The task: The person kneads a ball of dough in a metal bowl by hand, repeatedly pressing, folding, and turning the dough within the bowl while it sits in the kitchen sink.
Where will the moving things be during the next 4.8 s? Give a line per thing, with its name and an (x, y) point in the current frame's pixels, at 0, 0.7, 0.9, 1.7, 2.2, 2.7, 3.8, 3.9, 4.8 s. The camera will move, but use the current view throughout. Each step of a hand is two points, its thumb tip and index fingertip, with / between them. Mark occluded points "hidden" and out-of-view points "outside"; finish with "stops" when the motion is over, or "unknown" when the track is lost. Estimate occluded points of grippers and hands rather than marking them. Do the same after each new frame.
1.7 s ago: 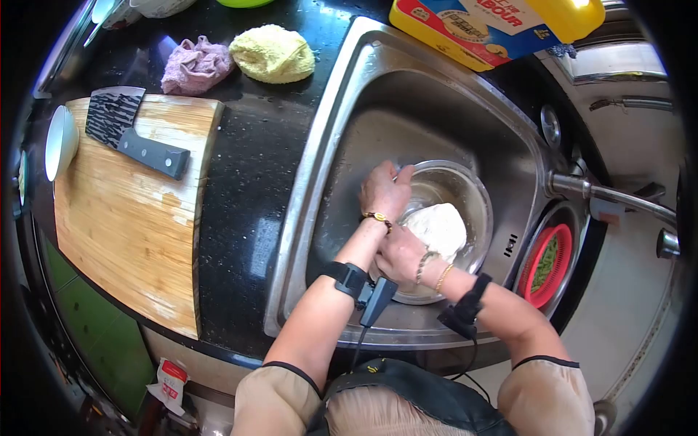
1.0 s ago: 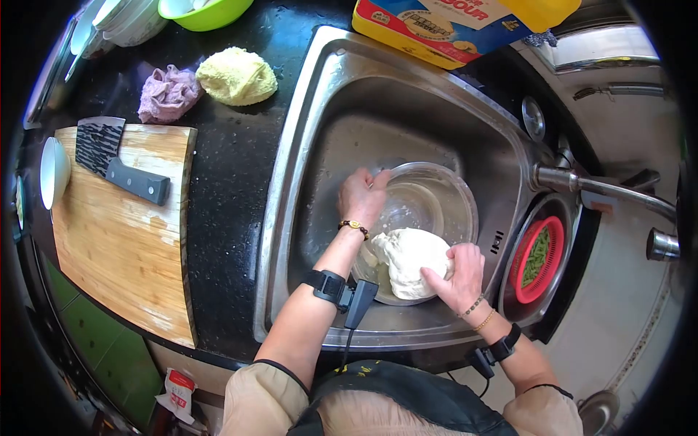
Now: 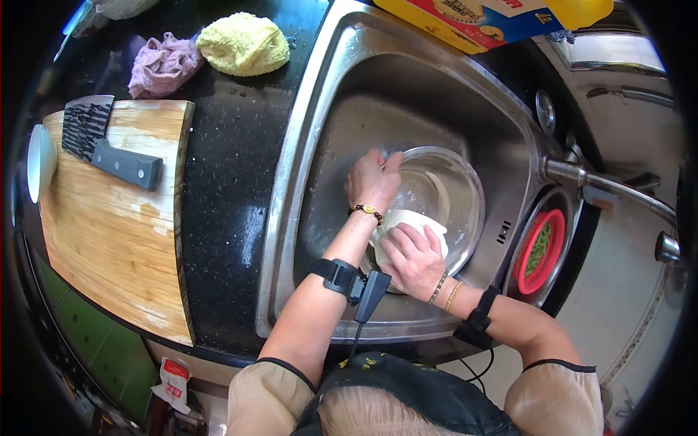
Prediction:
white dough ball: (408, 242) (418, 223) (421, 215) (416, 219) (418, 217) (418, 217) (437, 243) (436, 242) (421, 228)
right hand: (388, 267)/(386, 241) (391, 235)/(388, 220) (396, 227)/(391, 212) (440, 241)/(446, 220) (450, 275)/(454, 253) (440, 268)/(453, 243) (433, 270)/(444, 271) (428, 258)/(441, 266) (388, 227)/(398, 232)

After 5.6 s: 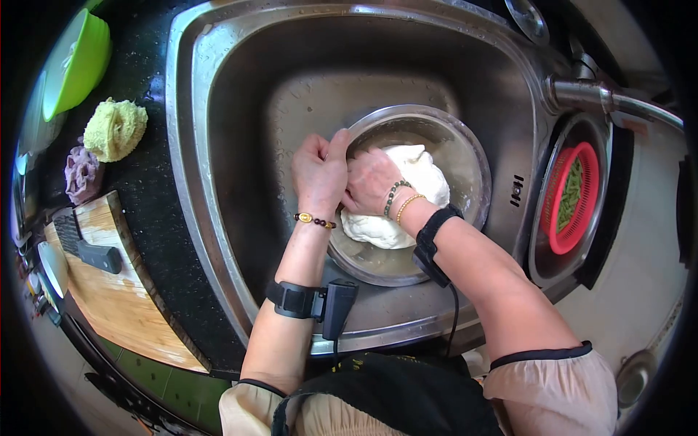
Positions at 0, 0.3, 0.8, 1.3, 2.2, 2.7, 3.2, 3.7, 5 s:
white dough ball: (397, 197) (401, 199) (444, 225) (429, 229) (413, 203) (404, 198) (406, 198) (435, 216) (399, 213)
left hand: (343, 133)/(330, 161) (342, 133)/(332, 158) (341, 133)/(331, 158) (343, 133)/(332, 159) (343, 132)/(330, 161) (340, 135)/(331, 160) (333, 145)/(326, 173) (313, 159)/(322, 175) (319, 160)/(321, 188)
right hand: (341, 189)/(353, 187) (339, 184)/(346, 173) (425, 237)/(437, 222) (404, 247)/(420, 249) (369, 205)/(382, 204) (353, 186)/(364, 184) (406, 180)/(434, 153) (439, 232)/(464, 198) (403, 245)/(402, 240)

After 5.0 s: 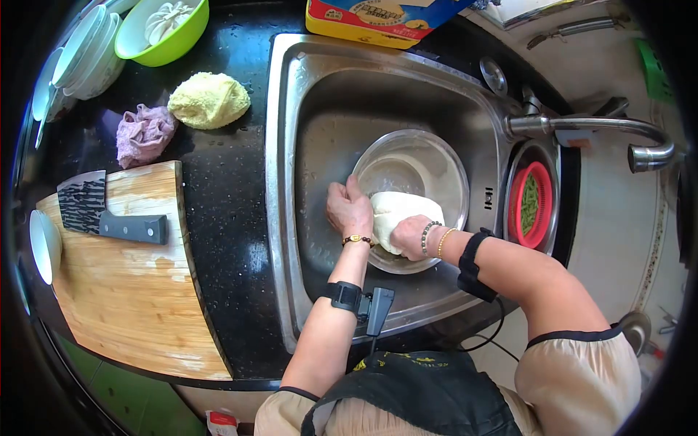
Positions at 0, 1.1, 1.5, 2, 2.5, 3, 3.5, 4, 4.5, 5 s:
white dough ball: (406, 220) (407, 216) (406, 221) (423, 216) (401, 219) (404, 212) (402, 204) (401, 203) (432, 204) (440, 209)
right hand: (408, 248)/(406, 245) (391, 243)/(389, 239) (369, 226)/(371, 209) (428, 222)/(436, 211) (397, 235)/(394, 215) (383, 226)/(381, 205) (371, 208)/(377, 193) (362, 201)/(365, 191) (416, 243)/(417, 230) (452, 241)/(462, 227)

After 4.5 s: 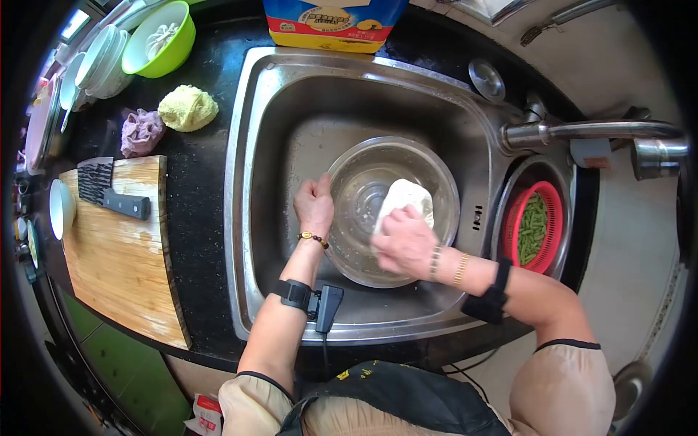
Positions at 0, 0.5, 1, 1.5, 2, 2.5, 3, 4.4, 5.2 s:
white dough ball: (404, 217) (416, 223) (406, 220) (397, 214) (392, 213) (386, 221) (377, 232) (379, 230) (387, 227)
right hand: (381, 256)/(384, 242) (425, 259)/(439, 246) (407, 258)/(421, 249) (395, 240)/(394, 240) (381, 240)/(387, 237) (371, 211)/(397, 182) (393, 263)/(390, 230) (395, 263)/(408, 264) (399, 252)/(402, 249)

